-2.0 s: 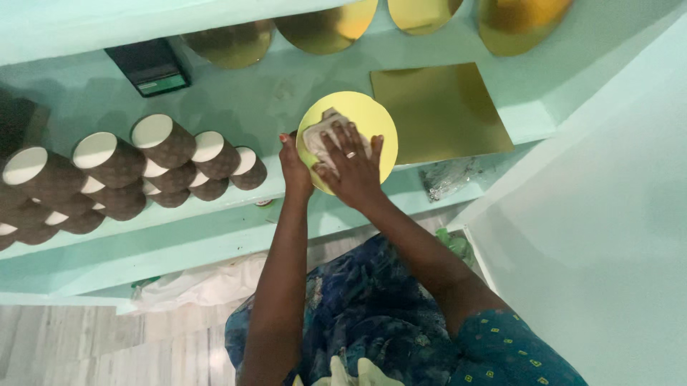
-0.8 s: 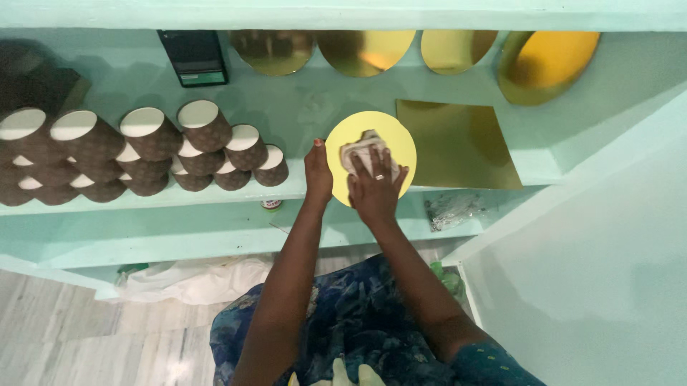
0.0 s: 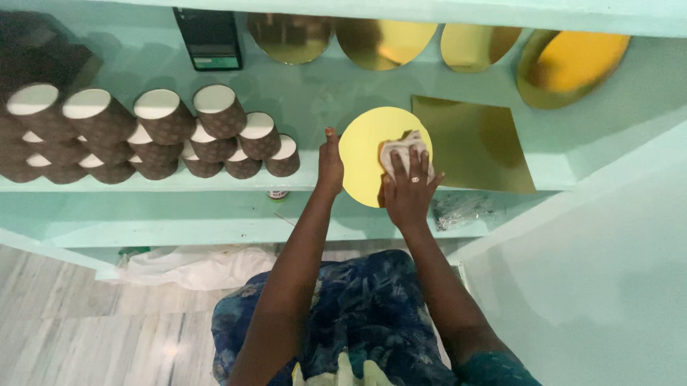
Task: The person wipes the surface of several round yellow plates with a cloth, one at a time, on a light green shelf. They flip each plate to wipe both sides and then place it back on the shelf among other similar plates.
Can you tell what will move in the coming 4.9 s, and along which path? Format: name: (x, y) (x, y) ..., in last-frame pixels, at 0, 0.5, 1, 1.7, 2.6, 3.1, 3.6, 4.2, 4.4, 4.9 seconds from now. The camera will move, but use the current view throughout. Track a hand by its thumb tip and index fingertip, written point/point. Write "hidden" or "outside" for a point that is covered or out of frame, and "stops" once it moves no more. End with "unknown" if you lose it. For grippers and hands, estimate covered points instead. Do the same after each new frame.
crumpled off-white cloth: (407, 157) (363, 151) (393, 122) (383, 132) (369, 114) (428, 150) (358, 161) (362, 131) (412, 129) (376, 150)
left hand: (327, 127)/(346, 149) (330, 127)/(349, 140) (336, 126)/(343, 148) (333, 125)/(348, 143) (346, 128)/(354, 136) (347, 127)/(355, 133) (334, 131)/(347, 131) (323, 127)/(353, 131) (335, 130)/(350, 135) (331, 133)/(342, 134)
right hand: (385, 175)/(393, 151) (346, 179)/(347, 153) (374, 146)/(384, 121) (370, 156)/(375, 134) (361, 126)/(362, 107) (413, 162)/(423, 142) (356, 186)/(346, 169) (359, 155)/(355, 134) (394, 146)/(404, 125) (363, 174)/(369, 149)

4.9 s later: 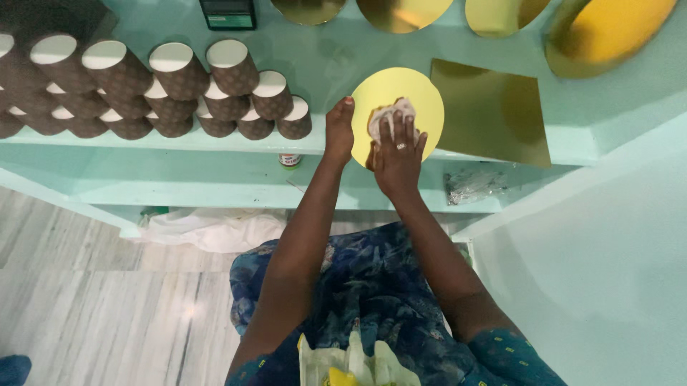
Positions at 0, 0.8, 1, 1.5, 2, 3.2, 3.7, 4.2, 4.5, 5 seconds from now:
round gold plate: (397, 119) (391, 100) (391, 100) hidden hidden (438, 82) (655, 58) (664, 117) (670, 114) (678, 111)
crumpled off-white cloth: (393, 121) (369, 103) (391, 97) hidden hidden (415, 99) (397, 113) stops
left hand: (348, 101)/(359, 103) (362, 87)/(358, 70) (379, 84)/(367, 62) (425, 87)/(412, 67) (431, 116)/(418, 87) (391, 94)/(389, 82) (378, 97)/(380, 86) stops
right hand: (378, 145)/(386, 120) (380, 91)/(398, 60) (356, 37)/(367, 18) outside outside (480, 61)/(479, 60) outside (679, 158)/outside stops

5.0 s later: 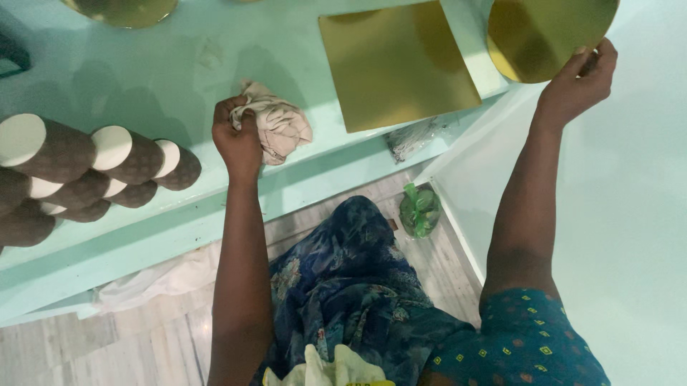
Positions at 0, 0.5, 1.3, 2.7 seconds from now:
round gold plate: (552, 18) (553, 14) outside outside
square gold board: (397, 65) (397, 65) (397, 65) (329, 56)
left hand: (247, 113)/(244, 101) (246, 112)/(243, 100) (244, 109)/(240, 102) (266, 100)/(273, 87)
right hand: (588, 49)/(592, 40) (583, 45)/(592, 39) (595, 79)/(608, 77) (360, 121)/(344, 111)

